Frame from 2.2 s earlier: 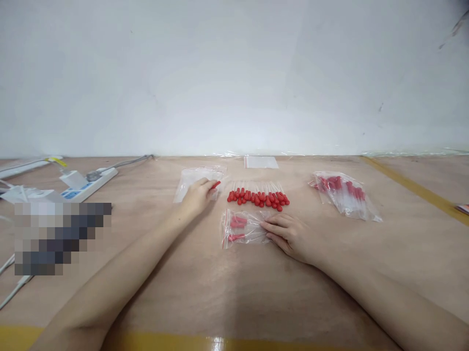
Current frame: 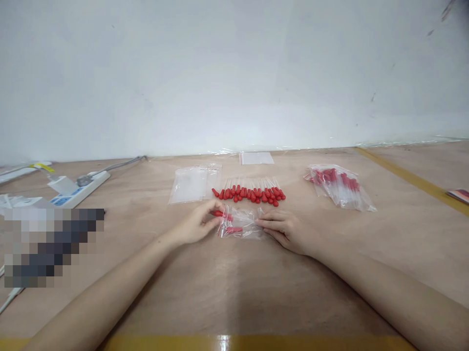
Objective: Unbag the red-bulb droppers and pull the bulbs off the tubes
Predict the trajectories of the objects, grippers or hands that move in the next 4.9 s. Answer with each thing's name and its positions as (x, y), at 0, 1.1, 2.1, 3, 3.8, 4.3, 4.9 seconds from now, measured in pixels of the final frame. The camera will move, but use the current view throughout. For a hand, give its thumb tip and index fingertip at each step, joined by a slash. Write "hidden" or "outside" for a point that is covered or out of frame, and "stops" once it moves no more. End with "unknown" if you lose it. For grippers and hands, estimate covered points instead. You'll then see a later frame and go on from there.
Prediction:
clear zip bag: (242, 223) (241, 224) (241, 224) (237, 227) (196, 199) (186, 189) (182, 190)
clear zip bag: (354, 194) (354, 194) (354, 194) (354, 194) (354, 194) (325, 203) (266, 221)
bunch of red-bulb droppers: (229, 217) (215, 187) hidden hidden hidden hidden hidden
red-bulb dropper: (242, 230) (242, 230) (227, 223) (219, 189) hidden hidden hidden
left hand: (222, 217)/(224, 215) (211, 181)/(210, 182) (219, 223)/(217, 223) (219, 206)/(221, 199) (196, 202)/(188, 192) (172, 183)/(162, 177) (202, 192)/(199, 185)
right hand: (267, 230)/(254, 225) (267, 229)/(255, 225) (265, 233)/(254, 225) (264, 242)/(252, 226) (338, 171)/(361, 169) unknown

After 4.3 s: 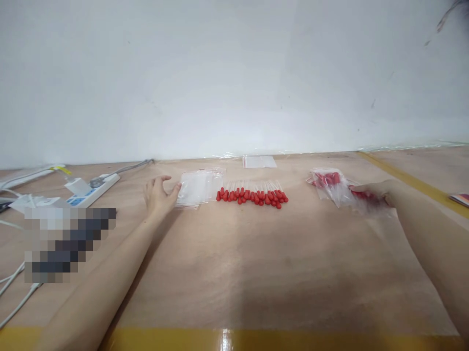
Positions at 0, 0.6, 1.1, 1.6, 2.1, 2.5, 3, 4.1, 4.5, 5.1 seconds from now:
clear zip bag: (327, 204) (270, 219) (235, 241) (230, 248) (229, 250) (231, 253) (237, 244) (240, 235) stops
bunch of red-bulb droppers: hidden hidden hidden hidden hidden hidden hidden hidden (246, 231) (256, 229)
left hand: (179, 185)/(170, 179) (209, 193)/(206, 187) (246, 229)/(253, 214) (246, 228)/(253, 229) (244, 228)/(251, 232) (249, 229)/(253, 234) (246, 238)/(255, 225) (241, 245)/(244, 225) (239, 244)/(243, 226) (237, 241)/(240, 225)

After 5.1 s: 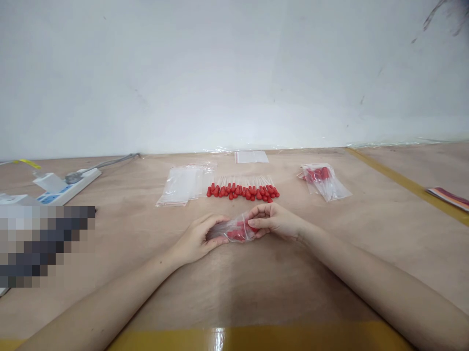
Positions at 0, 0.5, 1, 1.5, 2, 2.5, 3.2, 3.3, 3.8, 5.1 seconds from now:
clear zip bag: (231, 230) (230, 231) (231, 232) (231, 231) (233, 227) (233, 226) (232, 225) (232, 226) (234, 217) (237, 218)
bunch of red-bulb droppers: (245, 226) (294, 165) (280, 188) (280, 188) (280, 188) (280, 188) (280, 188) (280, 188) hidden hidden
bunch of red-bulb droppers: (230, 235) (227, 235) (229, 235) (230, 233) (236, 229) (237, 227) (242, 223) (242, 223) (261, 205) (282, 177)
left hand: (226, 238)/(229, 222) (223, 238)/(227, 223) (226, 243)/(229, 223) (225, 238)/(234, 223) (224, 237)/(234, 219) (222, 235)/(232, 216) (222, 234)/(231, 216) (222, 234)/(232, 216) (221, 235)/(227, 211) unknown
right hand: (249, 222)/(249, 219) (299, 174)/(297, 169) (286, 184)/(284, 182) (244, 244)/(232, 232) (247, 234)/(242, 228) (248, 229)/(245, 222) (251, 229)/(249, 223) (253, 227)/(248, 223) (272, 208)/(267, 201) (280, 181)/(278, 174)

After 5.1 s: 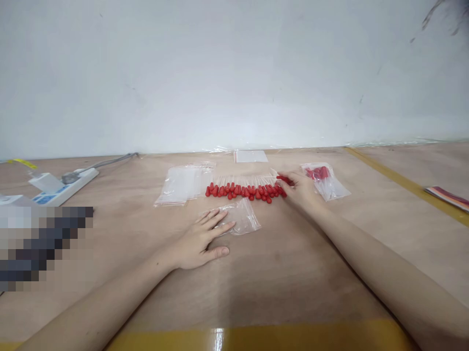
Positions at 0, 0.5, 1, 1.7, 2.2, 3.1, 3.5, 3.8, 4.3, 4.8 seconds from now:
clear zip bag: (236, 218) (236, 218) (227, 221) (230, 239) (218, 233) (180, 186) (180, 187) (172, 190) stops
clear zip bag: (327, 181) (327, 181) (327, 181) (327, 181) (327, 181) (325, 181) (335, 163) (250, 216) (229, 240) (227, 248)
right hand: (279, 180)/(277, 174) (272, 189)/(276, 169) (245, 221)/(256, 223) (251, 227)/(262, 225) unknown

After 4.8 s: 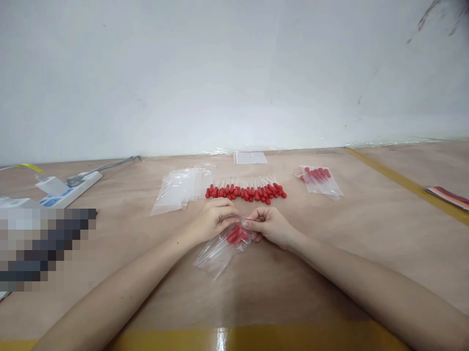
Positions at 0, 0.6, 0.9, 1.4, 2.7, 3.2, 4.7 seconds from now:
clear zip bag: (224, 248) (222, 251) (222, 251) (222, 250) (233, 239) (235, 236) (234, 234)
bunch of red-bulb droppers: hidden hidden hidden hidden hidden (233, 230) (241, 223)
left hand: (239, 218)/(242, 218) (232, 218)/(237, 223) (232, 219)/(237, 225) (235, 220)/(236, 227) (235, 256)/(236, 221) (236, 248)/(235, 220) (234, 250)/(234, 223)
right hand: (241, 222)/(250, 224) (241, 223)/(246, 230) (242, 224)/(247, 232) (242, 228)/(244, 234) (253, 249)/(245, 238) (244, 238)/(244, 234) (257, 224)/(246, 221)

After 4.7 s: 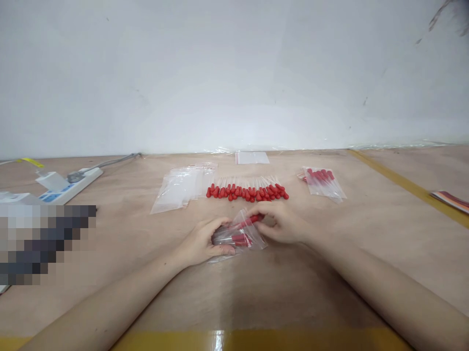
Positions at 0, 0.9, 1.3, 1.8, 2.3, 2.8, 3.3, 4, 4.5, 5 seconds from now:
bunch of red-bulb droppers: (243, 224) (295, 179) (287, 189) stops
bunch of red-bulb droppers: (234, 240) (234, 238) (233, 238) (234, 238) (233, 237) (235, 236) (235, 234) (243, 234) (249, 226) (295, 172)
right hand: (259, 226)/(247, 222) (296, 184)/(293, 179) (298, 196)/(287, 183) (255, 229)/(249, 230) (249, 250)/(242, 236) (249, 242)/(240, 238) (256, 237)/(246, 239) (255, 242)/(244, 229) (261, 222)/(256, 215) (300, 177)/(298, 170)

